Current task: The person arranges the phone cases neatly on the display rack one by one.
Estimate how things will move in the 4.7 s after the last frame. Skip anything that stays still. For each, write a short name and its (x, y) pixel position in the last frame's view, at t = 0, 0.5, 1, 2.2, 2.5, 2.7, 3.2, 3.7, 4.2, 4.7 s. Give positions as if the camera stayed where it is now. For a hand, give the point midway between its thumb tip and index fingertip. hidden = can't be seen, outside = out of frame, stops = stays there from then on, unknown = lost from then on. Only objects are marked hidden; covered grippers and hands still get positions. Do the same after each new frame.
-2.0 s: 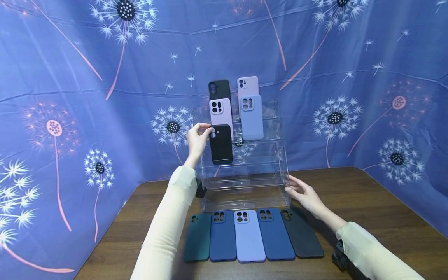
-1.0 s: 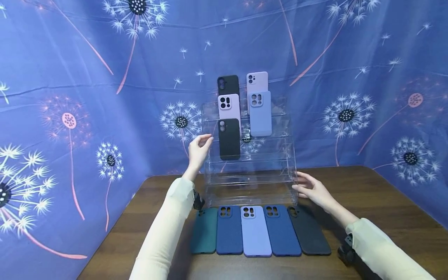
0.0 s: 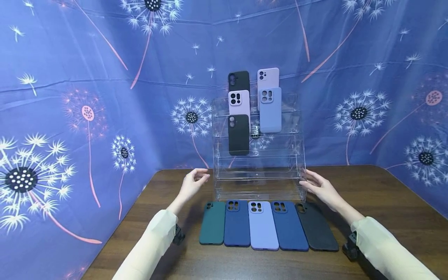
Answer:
green phone case: (213, 222) (213, 222) (213, 222) (212, 225) (210, 230) (209, 229) (211, 221) (216, 198) (225, 178) (235, 159)
left hand: (212, 174) (211, 194) (213, 202) (211, 210) (211, 211) (210, 209) (209, 198) (211, 176) (219, 156) (229, 137)

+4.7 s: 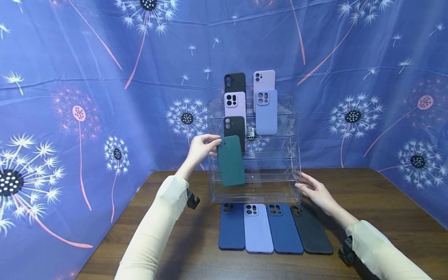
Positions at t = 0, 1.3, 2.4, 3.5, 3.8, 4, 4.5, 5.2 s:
green phone case: (231, 161) (255, 131) (265, 136) stops
left hand: (225, 139) (247, 113) (256, 121) (236, 148) (231, 161) (228, 169) (230, 188) (231, 200)

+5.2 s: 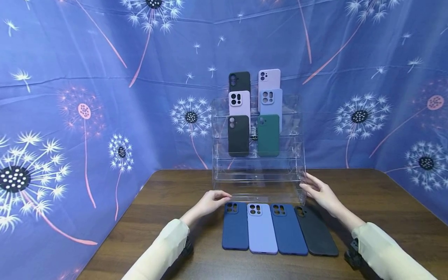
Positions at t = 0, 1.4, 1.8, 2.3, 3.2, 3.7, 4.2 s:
dark blue phone case: (235, 226) (219, 243) (220, 241) (226, 225) (232, 201) (235, 177) (234, 162)
left hand: (234, 199) (231, 217) (229, 214) (229, 196) (226, 177) (226, 156) (229, 138)

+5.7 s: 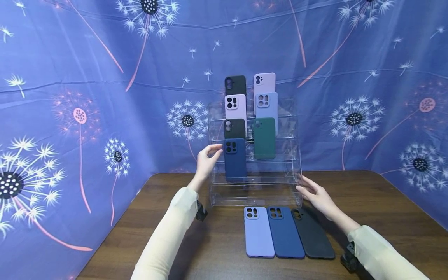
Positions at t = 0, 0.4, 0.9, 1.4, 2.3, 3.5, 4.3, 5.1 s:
lavender phone case: (259, 232) (259, 232) (259, 232) (259, 232) (258, 233) (257, 242) (256, 237) (254, 213)
left hand: (225, 148) (231, 161) (240, 181) (250, 198) (254, 214) (247, 219) (248, 213) (253, 187)

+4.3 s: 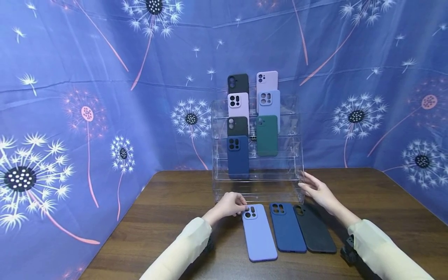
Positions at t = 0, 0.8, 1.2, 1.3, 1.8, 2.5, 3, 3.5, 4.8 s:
lavender phone case: (259, 233) (257, 209) (261, 194) (263, 188) (266, 164) (268, 149) (266, 155) stops
left hand: (251, 209) (256, 184) (258, 169) (258, 163) (259, 142) (264, 131) (263, 135) (250, 141) (218, 169)
right hand: (307, 178) (307, 178) (307, 179) (307, 179) (307, 178) (307, 179) (307, 179) (307, 181) (317, 215)

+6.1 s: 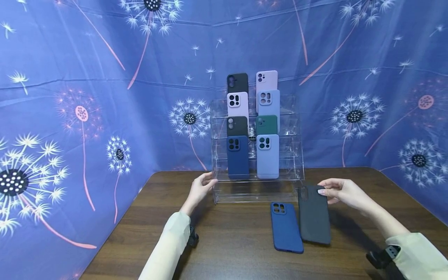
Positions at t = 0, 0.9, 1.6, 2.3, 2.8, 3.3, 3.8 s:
black phone case: (314, 215) (285, 175) (275, 177) (273, 179) stops
right hand: (325, 189) (302, 156) (287, 159) (290, 164) (294, 180) (291, 201) (289, 210)

